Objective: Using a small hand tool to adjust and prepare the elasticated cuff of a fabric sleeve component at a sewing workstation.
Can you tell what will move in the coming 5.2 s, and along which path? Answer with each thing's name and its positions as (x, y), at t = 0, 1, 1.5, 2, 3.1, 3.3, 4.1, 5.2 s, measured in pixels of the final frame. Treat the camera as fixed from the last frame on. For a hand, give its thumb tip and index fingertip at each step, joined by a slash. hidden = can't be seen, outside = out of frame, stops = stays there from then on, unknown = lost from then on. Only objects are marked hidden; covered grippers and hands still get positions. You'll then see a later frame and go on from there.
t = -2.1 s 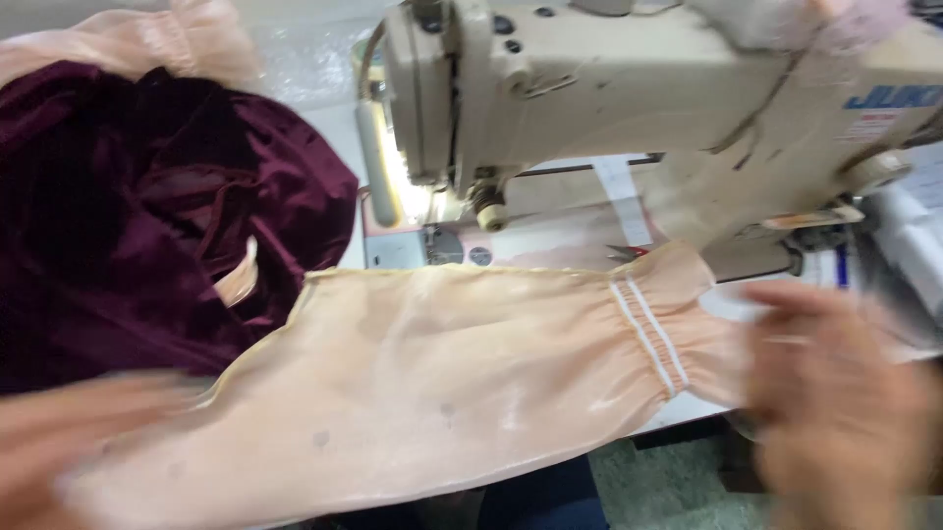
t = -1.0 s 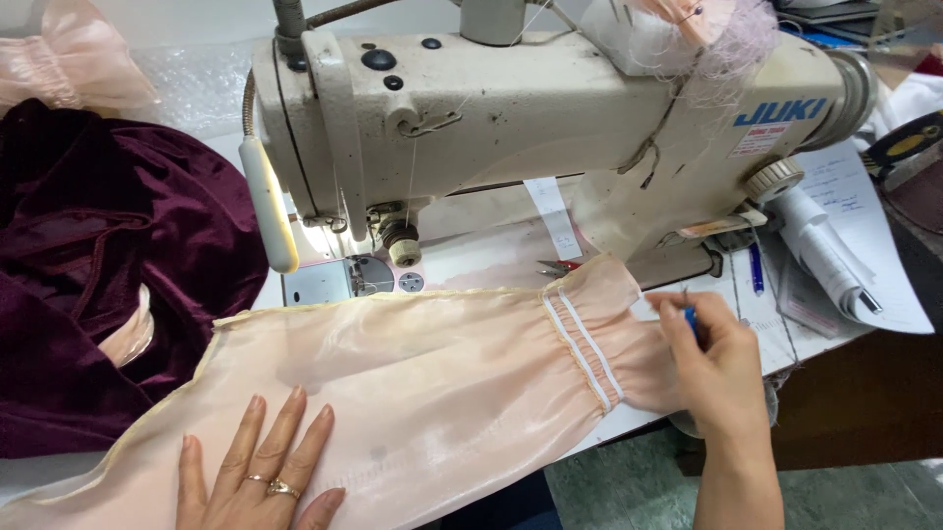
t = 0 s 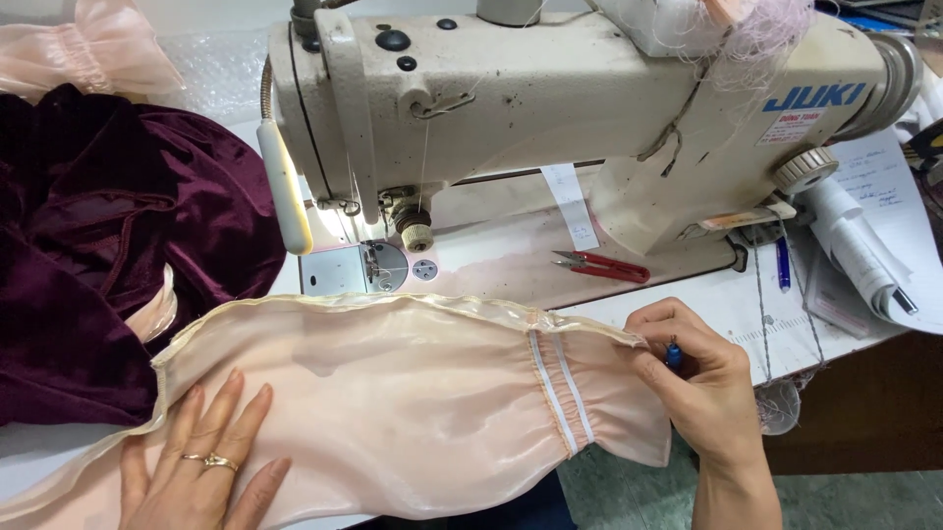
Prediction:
peach sheer sleeve with elastic cuff: (354, 405) (355, 411) (343, 433) (347, 464) (308, 437) (302, 437) (302, 433) (248, 442)
blue seam ripper: (673, 355) (666, 363) (672, 367) (698, 388) (533, 311) (534, 315) (533, 328) (411, 382)
left hand: (282, 468)/(261, 389) (283, 471)/(261, 391) (288, 462)/(274, 386) (326, 375)/(343, 355) (379, 324)/(390, 329) (375, 311)/(367, 344) (365, 314)/(369, 345) (346, 324)/(336, 355)
right hand: (622, 350)/(618, 343) (619, 358)/(615, 349) (639, 374)/(622, 371) (653, 399)/(646, 400) (493, 302)/(492, 295) (494, 306)/(494, 299) (524, 272)/(505, 275) (380, 371)/(378, 362)

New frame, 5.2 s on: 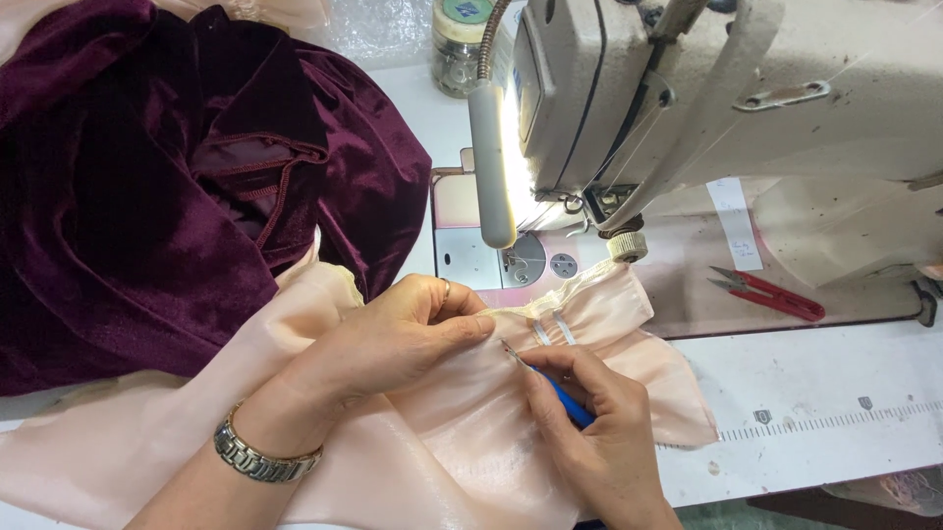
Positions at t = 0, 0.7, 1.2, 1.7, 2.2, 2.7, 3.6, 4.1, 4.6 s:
left hand: (493, 320)/(479, 352) (501, 322)/(489, 349) (504, 326)/(496, 344) (497, 325)/(494, 345) (497, 325)/(493, 346) (498, 326)/(479, 346) (499, 327)/(495, 347) (499, 330)/(490, 350) (507, 335)/(504, 351)

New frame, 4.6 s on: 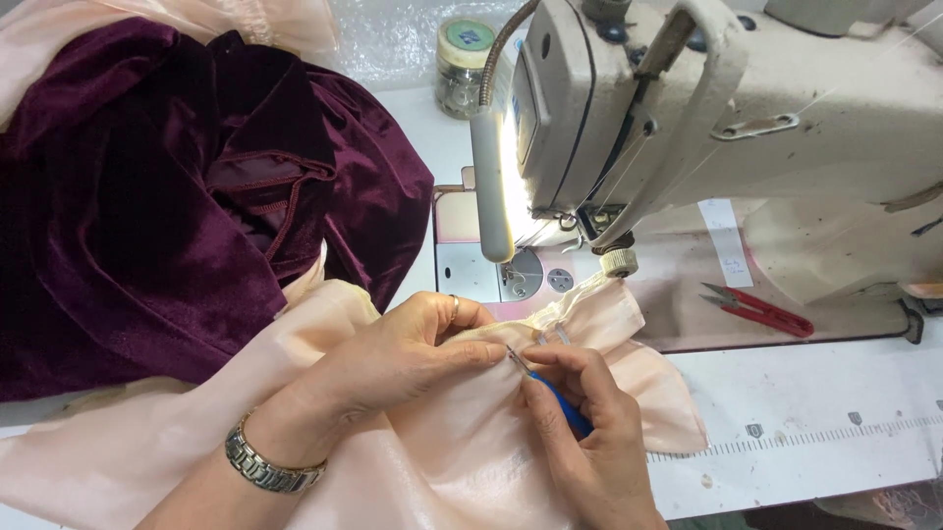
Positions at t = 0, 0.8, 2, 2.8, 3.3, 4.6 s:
peach sheer sleeve with elastic cuff: (398, 449) (408, 464) (403, 448) (404, 452) (405, 454) (409, 467)
blue seam ripper: (560, 402) hidden (570, 410) (577, 410) (581, 414) hidden
left hand: (505, 346)/(502, 362) (527, 386)/(514, 389) (506, 321)/(520, 348) (520, 341)/(526, 350) (524, 340)/(533, 350) (541, 376)/(541, 391)
right hand: (530, 388)/(529, 363) (559, 371)/(552, 354) (538, 381)/(532, 347) (545, 379)/(540, 339) (548, 378)/(539, 342) (574, 365)/(550, 366)

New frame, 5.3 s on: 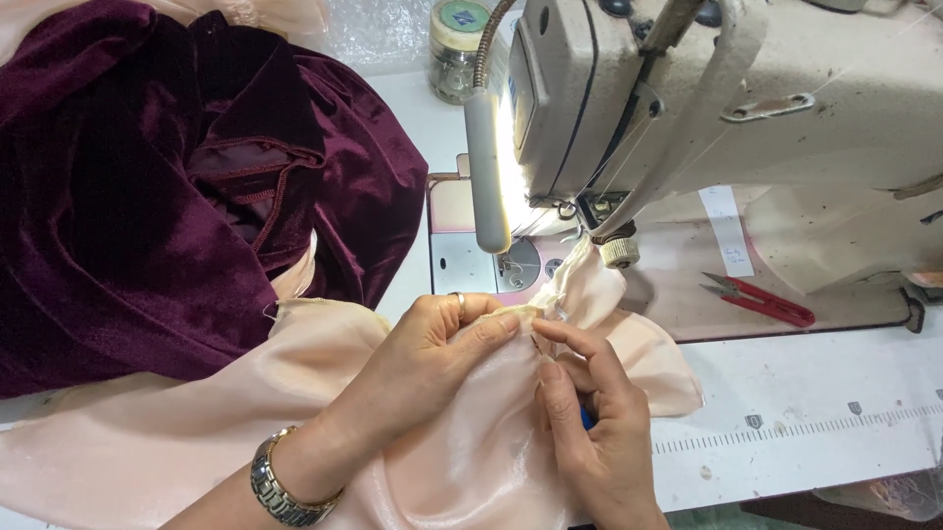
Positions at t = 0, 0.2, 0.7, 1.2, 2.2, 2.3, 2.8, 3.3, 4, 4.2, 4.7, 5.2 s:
blue seam ripper: (584, 414) (583, 414) (581, 413) (581, 414) (580, 412) (580, 412) (620, 369) (591, 403) (577, 413) stops
left hand: (517, 316)/(515, 353) (519, 315)/(507, 357) (519, 316)/(528, 354) (520, 318)/(537, 349) (522, 328)/(510, 364) (525, 329)/(506, 367) (523, 333)/(471, 361) (521, 327)/(519, 360) (516, 321)/(508, 358) (516, 322)/(513, 358) (515, 320)/(506, 357) (514, 321)/(516, 354)
right hand: (547, 369)/(535, 328) (544, 370)/(533, 331) (544, 370)/(529, 335) (544, 369)/(528, 337) (542, 371)/(535, 345) (542, 371)/(537, 344) (617, 354)/(582, 353) (568, 366)/(554, 334) (539, 373)/(535, 339) stops

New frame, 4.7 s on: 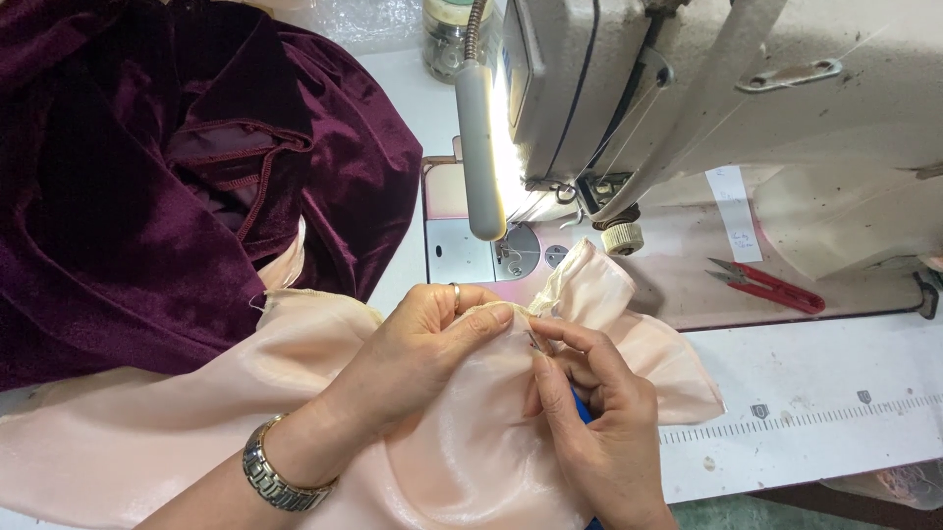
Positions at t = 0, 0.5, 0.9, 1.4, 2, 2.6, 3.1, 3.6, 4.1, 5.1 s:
peach sheer sleeve with elastic cuff: (401, 442) (402, 442) (402, 442) (402, 442) (402, 442) (409, 451) (410, 455) (415, 473) (318, 398) (335, 405)
blue seam ripper: (579, 405) (580, 404) (582, 405) (580, 403) (582, 404) (616, 362) (596, 375) (692, 376) (891, 475) outside
left hand: (513, 308)/(503, 346) (512, 309)/(514, 344) (517, 310)/(501, 351) (516, 310)/(511, 351) (517, 311)/(507, 353) (527, 324)/(520, 361) (533, 331)/(514, 372) (563, 392)/(501, 406) (522, 350)/(553, 367) (544, 383)/(539, 408)
right hand: (535, 362)/(530, 328) (537, 361)/(532, 327) (539, 359)/(534, 329) (538, 360)/(533, 329) (541, 359)/(535, 331) (586, 342)/(568, 340) (554, 350)/(562, 368) (615, 367)/(569, 319) (749, 370)/(733, 347) (602, 440)/(597, 392)

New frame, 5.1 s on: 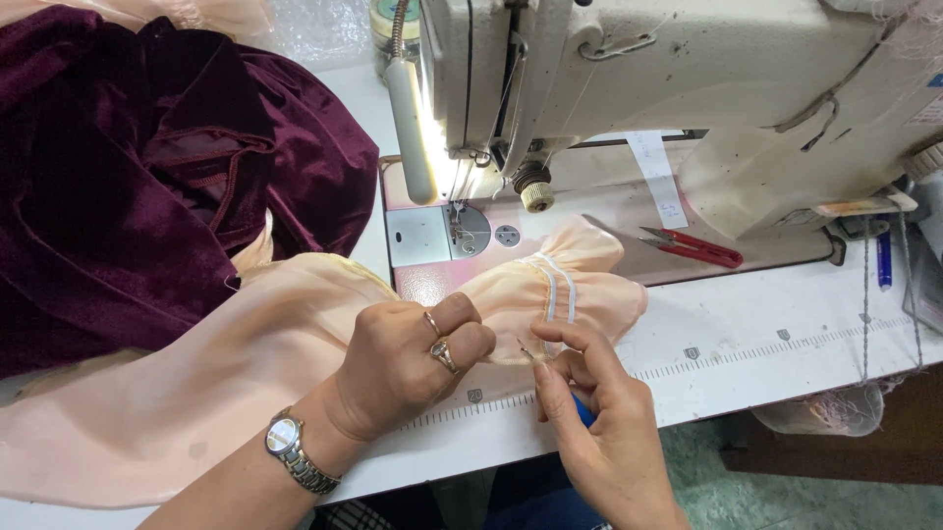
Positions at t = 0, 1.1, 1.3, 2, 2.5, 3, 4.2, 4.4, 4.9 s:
peach sheer sleeve with elastic cuff: (302, 346) (298, 341) (305, 337) (330, 327) (319, 329) (313, 331) (307, 328) stops
blue seam ripper: (576, 403) (546, 364) (551, 360) (696, 296) (700, 297) (700, 297) (699, 305) (695, 291) (600, 373)
left hand: (481, 319)/(479, 341) (486, 327)/(479, 343) (501, 334)/(491, 326) (480, 315)/(493, 334) (472, 306)/(481, 332) (486, 310)/(483, 333) (472, 304)/(478, 325) (472, 300)/(469, 328) (474, 304)/(471, 334)
right hand: (541, 372)/(535, 333) (538, 341)/(516, 337) (538, 342)/(520, 340) (668, 291)/(660, 281) (696, 251)/(681, 230) (541, 356)/(547, 305) (689, 302)/(686, 289) (692, 310)/(684, 284) (579, 360)/(559, 332)

